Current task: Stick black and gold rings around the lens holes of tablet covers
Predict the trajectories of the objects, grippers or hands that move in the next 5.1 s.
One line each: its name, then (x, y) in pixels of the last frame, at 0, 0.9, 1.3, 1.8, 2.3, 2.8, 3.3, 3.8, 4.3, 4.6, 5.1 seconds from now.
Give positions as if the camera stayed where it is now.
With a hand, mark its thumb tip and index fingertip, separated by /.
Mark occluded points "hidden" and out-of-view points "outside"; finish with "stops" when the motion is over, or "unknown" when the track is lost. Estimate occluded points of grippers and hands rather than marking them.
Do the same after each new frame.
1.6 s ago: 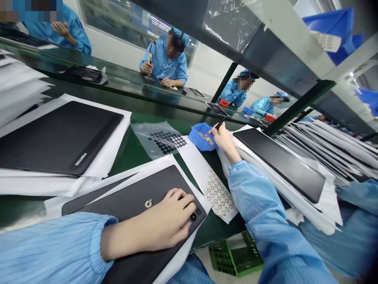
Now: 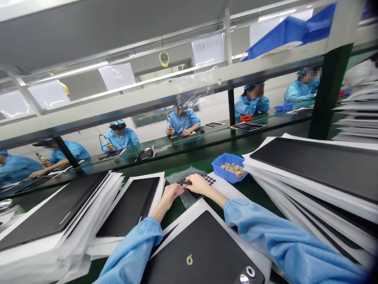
black tweezers: (186, 183) (188, 184) (186, 185) (192, 172) (255, 244) (257, 250) (278, 238) (292, 269) (289, 266) (288, 263) (285, 259)
left hand: (182, 182)/(183, 182) (185, 184)/(187, 184) (186, 184)/(187, 185) (184, 187)/(184, 188) (227, 236)/(220, 240) (235, 244)/(231, 251) (233, 263)/(244, 262) (232, 278)/(255, 277) stops
right hand: (184, 184)/(186, 182) (187, 188)/(185, 187) (184, 187)/(187, 187) (187, 181)/(189, 184) (249, 262)/(254, 270) (254, 266)/(261, 273) (262, 245)/(265, 265) (261, 258)/(263, 265) (259, 257)/(262, 265) (258, 258)/(266, 270) (257, 257)/(260, 263)

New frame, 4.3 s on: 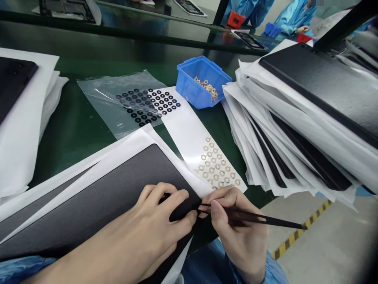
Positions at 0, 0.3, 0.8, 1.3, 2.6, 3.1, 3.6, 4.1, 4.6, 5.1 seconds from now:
black tweezers: (252, 217) (247, 211) (249, 210) (251, 204) (162, 127) (170, 127) (200, 94) (259, 138) (235, 154) (235, 156)
black tablet cover with white foam sheet: (94, 229) (94, 229) (94, 229) (94, 229) (121, 213) (130, 212) (30, 173) outside outside outside
black ring: (197, 206) (196, 206) (196, 206) (198, 214) (194, 202) (211, 230) (98, 145) outside hidden hidden
left hand: (167, 223)/(196, 216) (168, 223)/(196, 217) (170, 223)/(198, 217) (172, 215)/(192, 215) (118, 146)/(116, 146) (120, 146)/(117, 153) unknown
right hand: (211, 200)/(215, 213) (209, 200)/(218, 215) (210, 201)/(213, 210) (218, 203)/(221, 216) (157, 139)/(166, 147) (141, 147)/(165, 139) (175, 98)/(185, 111) (256, 114)/(219, 150) (221, 146)/(222, 154) (226, 152)/(225, 159)

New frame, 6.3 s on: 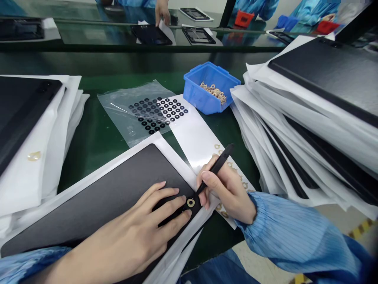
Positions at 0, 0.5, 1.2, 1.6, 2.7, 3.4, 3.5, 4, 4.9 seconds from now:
black tweezers: (214, 170) (221, 174) (229, 180) (237, 180) (158, 108) (152, 103) (150, 104) (147, 116) (152, 105)
clear plastic film: (134, 112) (134, 112) (134, 112) (134, 112) (134, 111) (136, 98) (135, 97) (135, 96) hidden
gold ring: (191, 203) (191, 202) (195, 198) (201, 215) hidden hidden hidden hidden hidden
left hand: (167, 224)/(192, 215) (172, 222)/(192, 207) (169, 216)/(195, 205) (172, 213)/(184, 206) (126, 121)/(121, 119) (133, 114)/(134, 118) (136, 113)/(138, 116) (138, 112)/(141, 116) unknown
right hand: (202, 171)/(206, 180) (205, 181)/(204, 188) (207, 188)/(208, 187) (225, 181)/(221, 188) (153, 116)/(158, 116) (144, 104)/(148, 103) (143, 104)/(146, 104) (137, 119)/(144, 124) (136, 111)/(145, 117)

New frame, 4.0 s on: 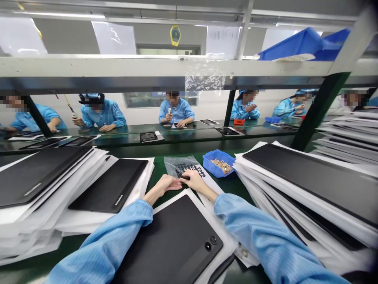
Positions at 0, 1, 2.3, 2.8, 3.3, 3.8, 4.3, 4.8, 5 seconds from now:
black tweezers: (185, 177) (189, 172) (218, 228) (241, 222) (241, 231) (239, 230) stops
clear plastic film: (180, 166) hidden (175, 174) stops
right hand: (179, 179)/(183, 182) (180, 174)/(184, 178) (216, 237)/(226, 238) (235, 209)/(230, 233) (223, 240)/(222, 234) (221, 238)/(221, 234) stops

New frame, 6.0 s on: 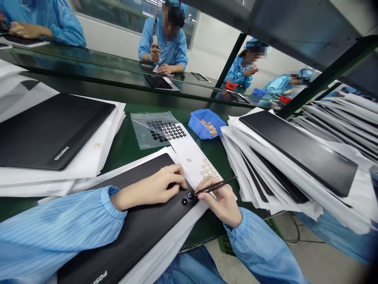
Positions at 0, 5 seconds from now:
black tweezers: (215, 186) (211, 132)
right hand: (197, 192)/(198, 193) (200, 127)/(197, 138)

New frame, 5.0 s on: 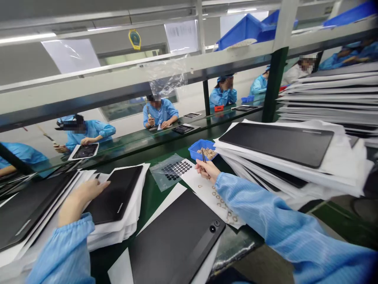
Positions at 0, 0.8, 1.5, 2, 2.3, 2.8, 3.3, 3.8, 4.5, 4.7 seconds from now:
black tweezers: (204, 159) (226, 171) (223, 167) (222, 167) (222, 172) (217, 193) (217, 193) (217, 193) (219, 193) (221, 190)
gold ring: hidden hidden hidden hidden (213, 190) (218, 217) stops
right hand: (195, 159)/(196, 168) (212, 173)/(217, 175) (215, 168)/(219, 171) (213, 169)/(219, 172) (211, 174)/(218, 179) (208, 200)/(214, 202) (208, 201)/(215, 203) (209, 202)/(215, 205) (210, 201)/(217, 204) (211, 198)/(218, 202)

